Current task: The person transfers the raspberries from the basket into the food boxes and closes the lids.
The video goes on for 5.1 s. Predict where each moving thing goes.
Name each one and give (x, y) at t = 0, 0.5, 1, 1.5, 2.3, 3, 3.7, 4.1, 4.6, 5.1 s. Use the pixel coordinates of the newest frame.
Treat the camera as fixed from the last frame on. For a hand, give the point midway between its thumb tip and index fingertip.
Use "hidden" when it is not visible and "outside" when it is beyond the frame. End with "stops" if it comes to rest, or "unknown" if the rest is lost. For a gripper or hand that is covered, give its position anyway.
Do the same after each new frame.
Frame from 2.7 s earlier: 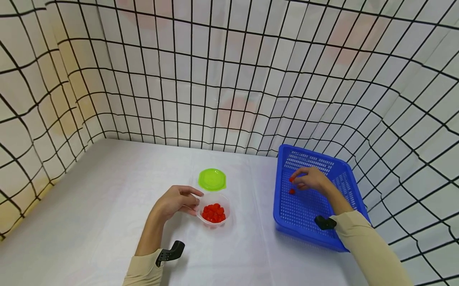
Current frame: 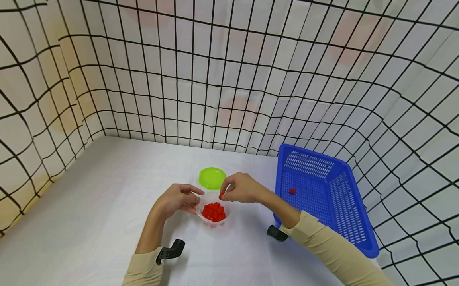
red raspberry: (220, 197) (216, 206) hidden hidden hidden hidden hidden hidden hidden hidden
right hand: (225, 197) (221, 206) (220, 207) (219, 208) (224, 197) (267, 163) (292, 171) (294, 178) (297, 186) (297, 189)

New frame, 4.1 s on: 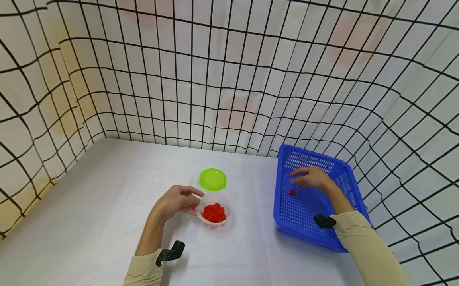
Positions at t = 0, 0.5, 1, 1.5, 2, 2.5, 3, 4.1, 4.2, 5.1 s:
red raspberry: (293, 192) (293, 192) (293, 192) (292, 192) (291, 190) (292, 178) (284, 170) (232, 182) (228, 184) (210, 201)
right hand: (294, 179) (297, 186) (297, 190) (297, 192) (297, 190) (296, 179) (289, 171) (238, 183) (234, 184) (216, 201)

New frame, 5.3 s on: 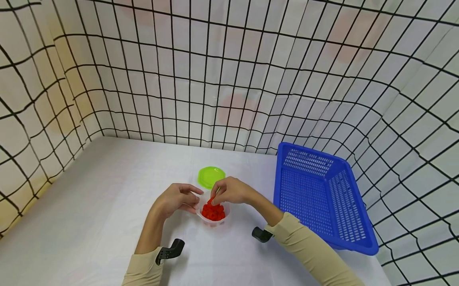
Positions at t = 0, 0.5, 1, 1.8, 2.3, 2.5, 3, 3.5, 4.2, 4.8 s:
left hand: (203, 195) (203, 196) (203, 196) (197, 168) (200, 168) stops
right hand: (215, 201) (214, 203) (215, 201) (229, 168) stops

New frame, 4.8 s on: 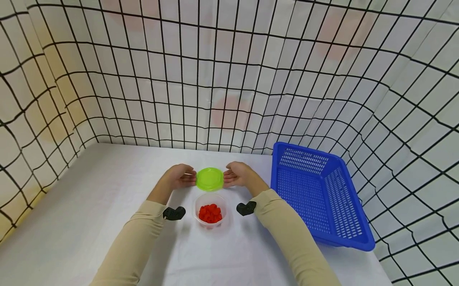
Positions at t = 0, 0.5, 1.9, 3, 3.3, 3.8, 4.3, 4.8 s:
round green plastic lid: (209, 180) (210, 180) (217, 177) (218, 176) (217, 176) (214, 189) (211, 199) (211, 206)
left hand: (198, 171) (198, 171) (203, 168) (207, 172) (204, 174) (203, 185) (203, 194) (203, 199)
right hand: (228, 170) (227, 171) (234, 170) (236, 170) (235, 171) (232, 186) (228, 195) (228, 200)

